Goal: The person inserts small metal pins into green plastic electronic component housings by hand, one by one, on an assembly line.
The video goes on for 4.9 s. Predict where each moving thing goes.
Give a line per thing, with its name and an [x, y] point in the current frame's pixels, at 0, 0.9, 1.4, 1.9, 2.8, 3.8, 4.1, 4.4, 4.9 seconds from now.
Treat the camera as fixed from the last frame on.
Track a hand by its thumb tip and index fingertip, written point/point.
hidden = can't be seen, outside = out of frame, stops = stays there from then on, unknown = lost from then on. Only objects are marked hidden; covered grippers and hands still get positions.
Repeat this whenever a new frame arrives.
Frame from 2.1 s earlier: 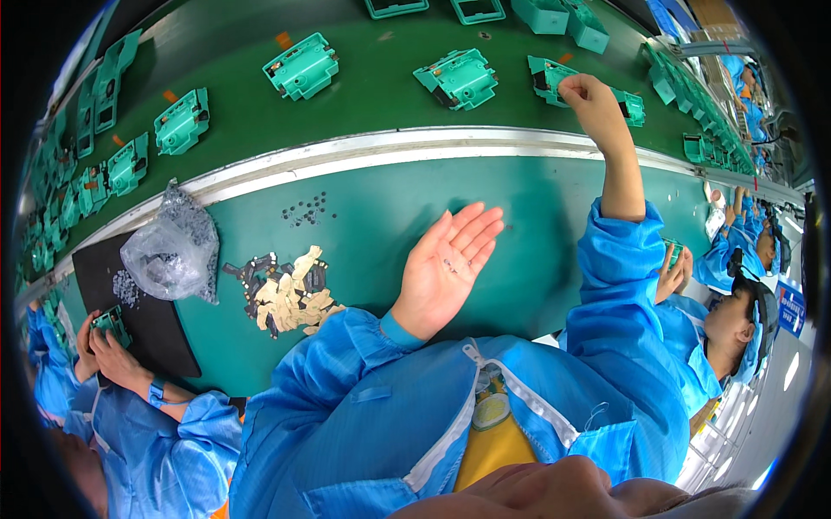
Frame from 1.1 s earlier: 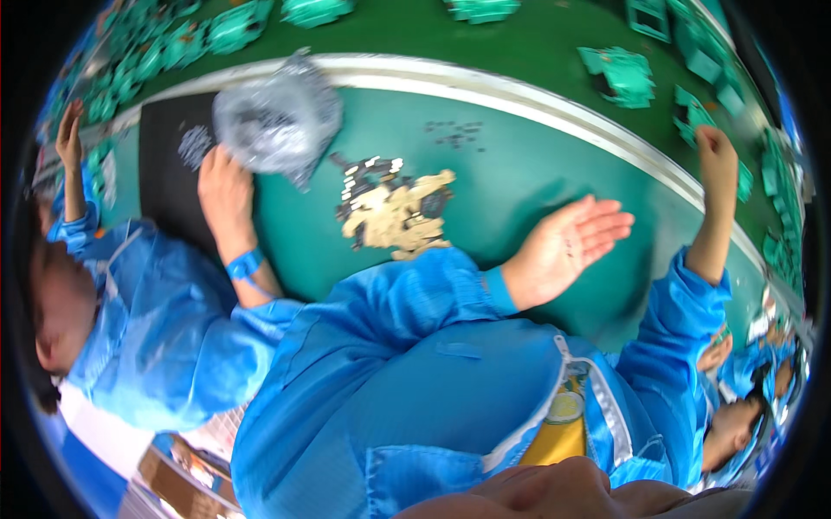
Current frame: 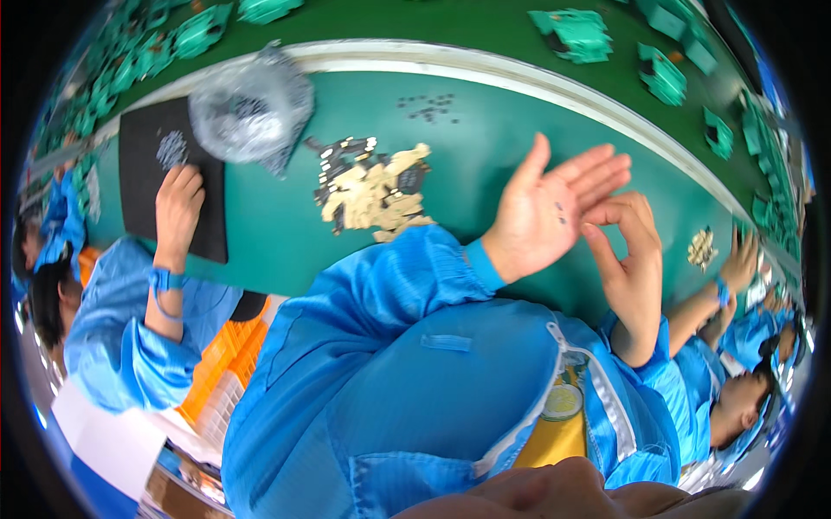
right hand: [590, 231]/[597, 222] [581, 220]/[587, 211] [579, 222]/[588, 212] [585, 209]/[590, 202] [480, 110]/[479, 99] [616, 222]/[628, 222] [581, 241]/[589, 239] [583, 237]/[590, 232] [580, 230]/[589, 226]

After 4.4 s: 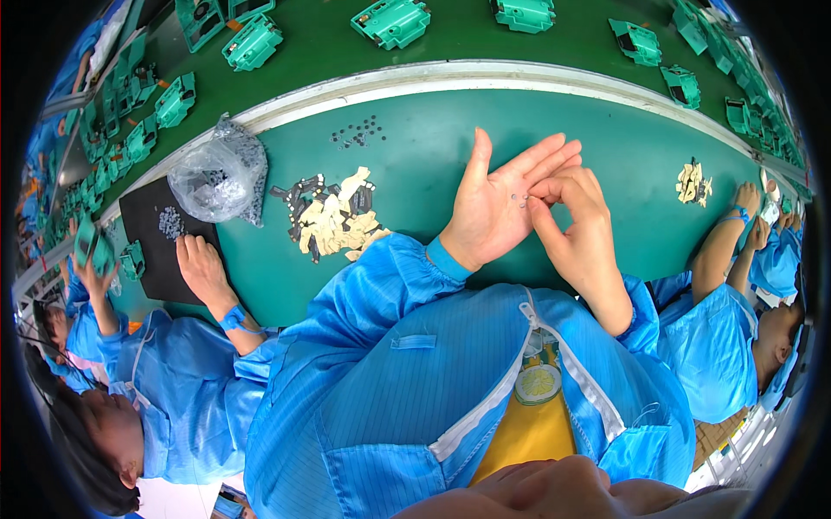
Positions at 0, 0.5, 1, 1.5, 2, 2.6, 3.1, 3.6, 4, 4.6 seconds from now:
left hand: [468, 128]/[564, 139] [469, 127]/[559, 138] [476, 126]/[552, 131] [476, 132]/[544, 140] [474, 133]/[543, 140] [473, 126]/[545, 130] [457, 125]/[561, 132] stops
right hand: [538, 205]/[541, 198] [532, 199]/[538, 193] [648, 27]/[648, 30] [635, 51]/[637, 56] [627, 47]/[628, 52] [621, 43]/[628, 43] [548, 205]/[555, 196] [541, 192]/[544, 186] [527, 206]/[530, 198] [527, 203]/[529, 193]

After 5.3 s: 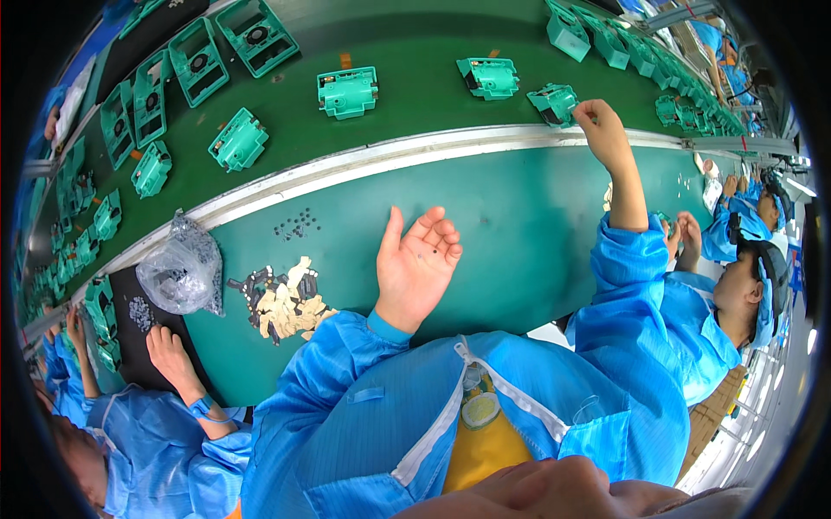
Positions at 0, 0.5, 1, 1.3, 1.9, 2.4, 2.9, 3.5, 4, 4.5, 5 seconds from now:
left hand: [392, 210]/[436, 213] [394, 208]/[436, 211] [397, 208]/[439, 209] [403, 206]/[444, 208] [394, 200]/[439, 183] [418, 200]/[439, 171] [411, 203]/[463, 186] [405, 196]/[475, 184] [368, 203]/[419, 181] [383, 197]/[428, 175] [406, 198]/[441, 187]
right hand: [577, 111]/[579, 112] [569, 113]/[570, 112] [565, 113]/[563, 114] [564, 111]/[567, 108] [496, 130]/[503, 118] [341, 235]/[308, 214] [350, 264]/[332, 248] [458, 252]/[463, 245] [430, 252]/[439, 243] [435, 243]/[448, 236] [487, 209]/[492, 205]

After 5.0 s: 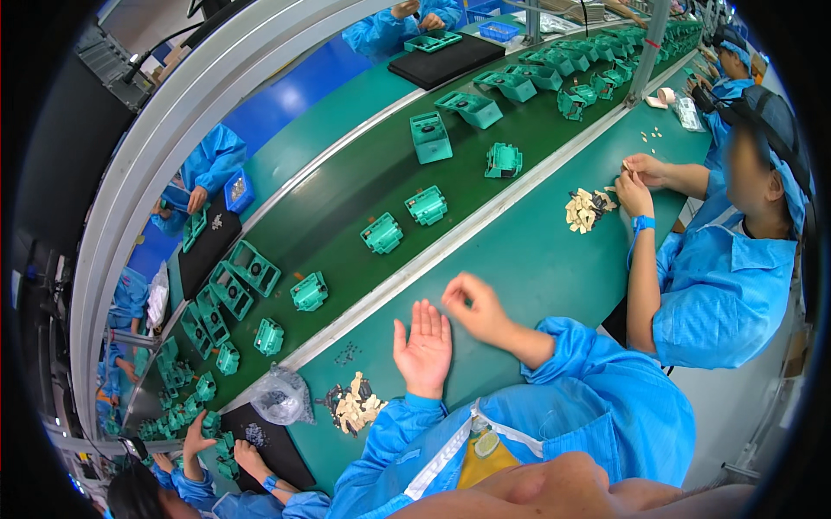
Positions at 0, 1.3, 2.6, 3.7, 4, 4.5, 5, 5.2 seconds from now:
left hand: [396, 321]/[415, 304] [421, 319]/[439, 303] [432, 312]/[449, 296] [426, 305]/[469, 275] [433, 297]/[472, 270] [476, 307]/[479, 288] [548, 330]/[515, 287] [562, 341]/[543, 294]
right hand: [446, 303]/[449, 299] [502, 172]/[501, 168] [499, 167]/[502, 160] [472, 323]/[474, 318] [473, 310]/[474, 306] [505, 218]/[506, 221] [478, 248]/[476, 251] [484, 233]/[483, 234]

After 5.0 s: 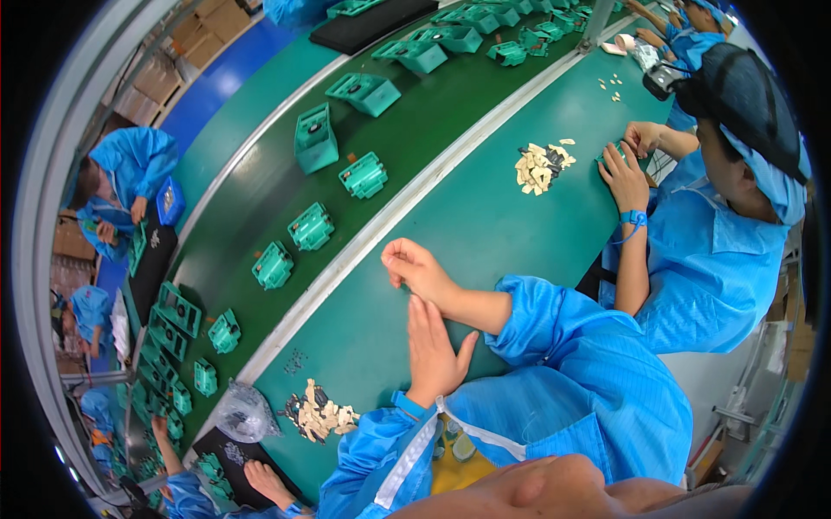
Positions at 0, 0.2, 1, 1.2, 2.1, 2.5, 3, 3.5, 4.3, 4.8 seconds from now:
left hand: [474, 336]/[429, 301] [491, 345]/[463, 302] [514, 347]/[501, 310] [516, 350]/[505, 311] [514, 339]/[520, 310] [514, 333]/[522, 302] [519, 331]/[525, 299] [522, 327]/[529, 296] [528, 320]/[534, 290] [531, 317]/[537, 286]
right hand: [384, 259]/[383, 260] [389, 240]/[388, 240] [419, 170]/[422, 170] [402, 82]/[401, 82] [433, 98]/[435, 100] [454, 103]/[458, 105] [451, 109]/[455, 108] stops

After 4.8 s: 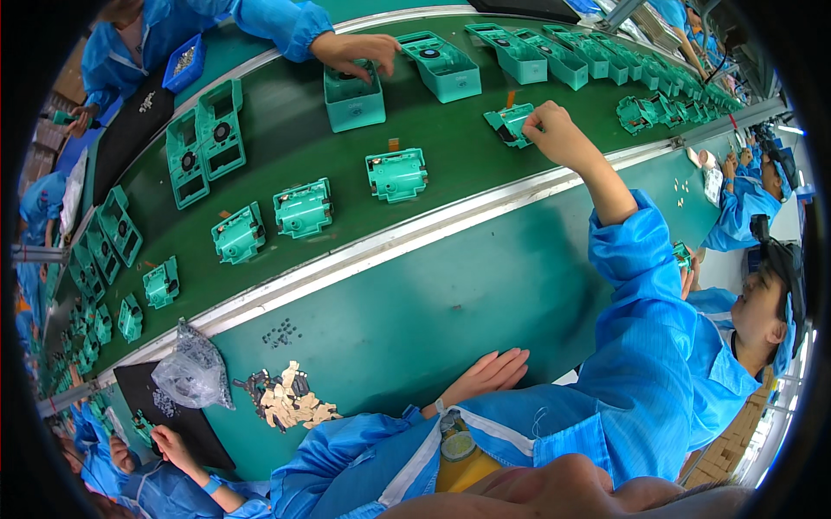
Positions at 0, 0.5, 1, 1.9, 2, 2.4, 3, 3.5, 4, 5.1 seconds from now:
left hand: [501, 388]/[521, 361] [505, 383]/[527, 358] [517, 388]/[528, 358] [527, 388]/[542, 353] [523, 389]/[535, 356] [485, 412]/[486, 397] [198, 369]/[196, 362] [208, 328]/[196, 323] [205, 328]/[194, 322] [211, 392]/[210, 380]
right hand: [526, 129]/[531, 126] [527, 133]/[532, 129] [436, 256]/[437, 235] [458, 351]/[456, 346] [472, 324]/[468, 316] [546, 238]/[548, 235] [534, 243]/[534, 239] [537, 247]/[541, 247] [533, 250]/[536, 249] [544, 246]/[547, 245]

